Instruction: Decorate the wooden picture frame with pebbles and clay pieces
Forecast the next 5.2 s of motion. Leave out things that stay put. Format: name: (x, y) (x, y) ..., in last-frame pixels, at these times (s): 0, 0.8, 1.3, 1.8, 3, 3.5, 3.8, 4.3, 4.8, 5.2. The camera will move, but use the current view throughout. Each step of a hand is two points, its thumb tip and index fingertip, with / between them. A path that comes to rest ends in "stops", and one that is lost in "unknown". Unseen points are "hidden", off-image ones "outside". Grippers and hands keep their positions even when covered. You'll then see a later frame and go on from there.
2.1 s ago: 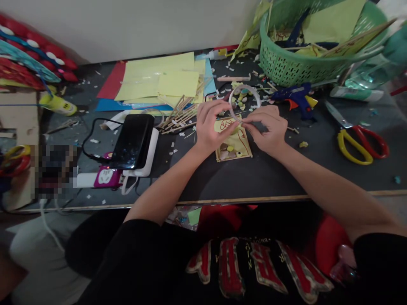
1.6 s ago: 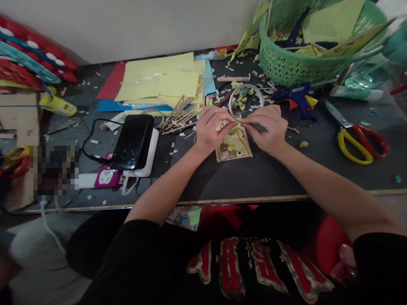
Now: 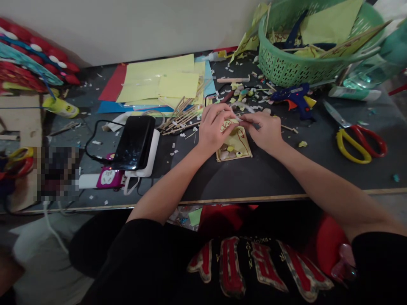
white tape roll: (247, 109) (233, 93) (225, 83) (226, 90) stops
left hand: (240, 128)/(233, 116) (228, 124)/(229, 120) (202, 101)/(216, 104) (214, 110)/(229, 99) (231, 125)/(229, 127) (235, 130)/(231, 131) (232, 126)/(231, 125) (233, 136)/(237, 128) (234, 136)/(237, 129) (233, 133)/(234, 127)
right hand: (240, 123)/(239, 120) (233, 116)/(231, 118) (226, 103)/(223, 98) (233, 102)/(231, 107) (238, 122)/(236, 119) (236, 127)/(238, 128) (237, 127)/(239, 129) (236, 129)/(237, 131) (234, 130)/(245, 131) (237, 123)/(242, 125)

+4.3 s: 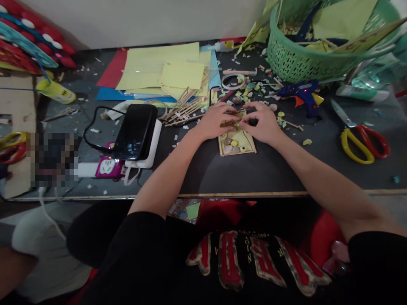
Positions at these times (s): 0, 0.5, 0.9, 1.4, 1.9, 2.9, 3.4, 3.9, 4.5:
left hand: (237, 130)/(241, 122) (238, 131)/(241, 124) (237, 127)/(238, 121) (241, 117)/(234, 112) (244, 122)/(242, 104) (245, 125)/(243, 110) (245, 126)/(243, 111) (244, 126)/(243, 110) (240, 118)/(239, 107)
right hand: (240, 123)/(241, 125) (239, 124)/(249, 126) (242, 117)/(247, 120) (240, 121)/(237, 109) (240, 120)/(241, 110) (240, 121)/(241, 113) stops

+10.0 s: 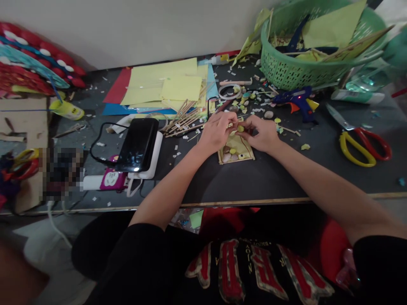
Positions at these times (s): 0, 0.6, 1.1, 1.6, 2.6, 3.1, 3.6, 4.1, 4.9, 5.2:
left hand: (234, 126)/(234, 123) (237, 126)/(236, 119) (235, 128)/(235, 127) (235, 128)/(238, 126) (237, 128)/(238, 123) (236, 128)/(234, 130) (192, 102)/(199, 86) (240, 127)/(239, 122) (238, 128)/(234, 125) (239, 127)/(228, 127)
right hand: (236, 134)/(242, 130) (236, 134)/(241, 126) (237, 134)/(241, 126) (236, 134)/(242, 127) (239, 134)/(242, 125) (236, 136)/(242, 125) (238, 131)/(241, 121) (237, 133)/(237, 126) stops

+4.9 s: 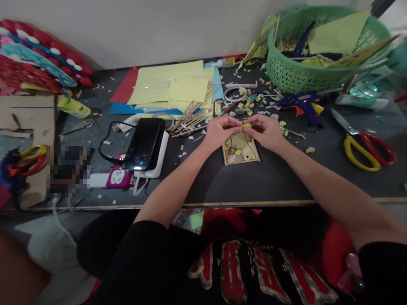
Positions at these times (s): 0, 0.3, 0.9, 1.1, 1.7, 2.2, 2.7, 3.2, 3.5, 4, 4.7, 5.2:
yellow-green pebble: (247, 125) (247, 126) (252, 125) (252, 125) hidden hidden (248, 122) (252, 152) (252, 153) (253, 155) (254, 152) (254, 156)
left hand: (244, 129)/(241, 126) (246, 129)/(235, 129) (244, 151)/(239, 154) (240, 150)/(239, 155) (255, 156)/(258, 157) (252, 155)/(253, 152) (246, 125)/(242, 127) (242, 131)/(238, 128) (242, 131)/(240, 130) (233, 128)/(240, 129) stops
right hand: (243, 134)/(243, 125) (245, 134)/(245, 126) (261, 114)/(250, 123) (262, 114)/(250, 124) (257, 118)/(249, 126) (253, 120)/(248, 127) (252, 128)/(253, 124) (252, 153)/(251, 152) (250, 153)/(249, 153) (248, 154)/(257, 154) (248, 149)/(267, 147) (249, 158)/(263, 151)

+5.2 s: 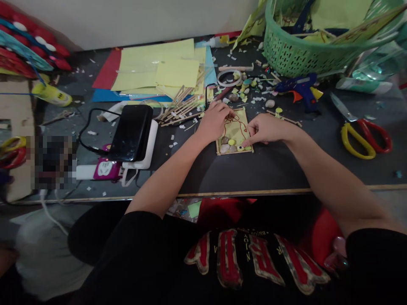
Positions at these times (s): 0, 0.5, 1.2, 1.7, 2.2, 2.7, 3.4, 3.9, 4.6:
white tape roll: (229, 77) (229, 77) (229, 77) (231, 77) (246, 95) (249, 95) (247, 100) (245, 99) hidden
left hand: (224, 117)/(233, 118) (222, 117)/(233, 118) (225, 106)/(231, 107) (230, 87)/(228, 85) (232, 109)/(234, 95) (234, 113)/(243, 100) (239, 115)/(234, 109) (239, 114)/(232, 106) (244, 119)/(244, 114)
right hand: (241, 147)/(256, 139) (241, 144)/(251, 140) (237, 127)/(241, 131) (235, 117)/(239, 124) (242, 116)/(236, 111) (245, 109)/(240, 107) (242, 110)/(239, 108) (241, 112)/(239, 113) (242, 114)/(242, 122)

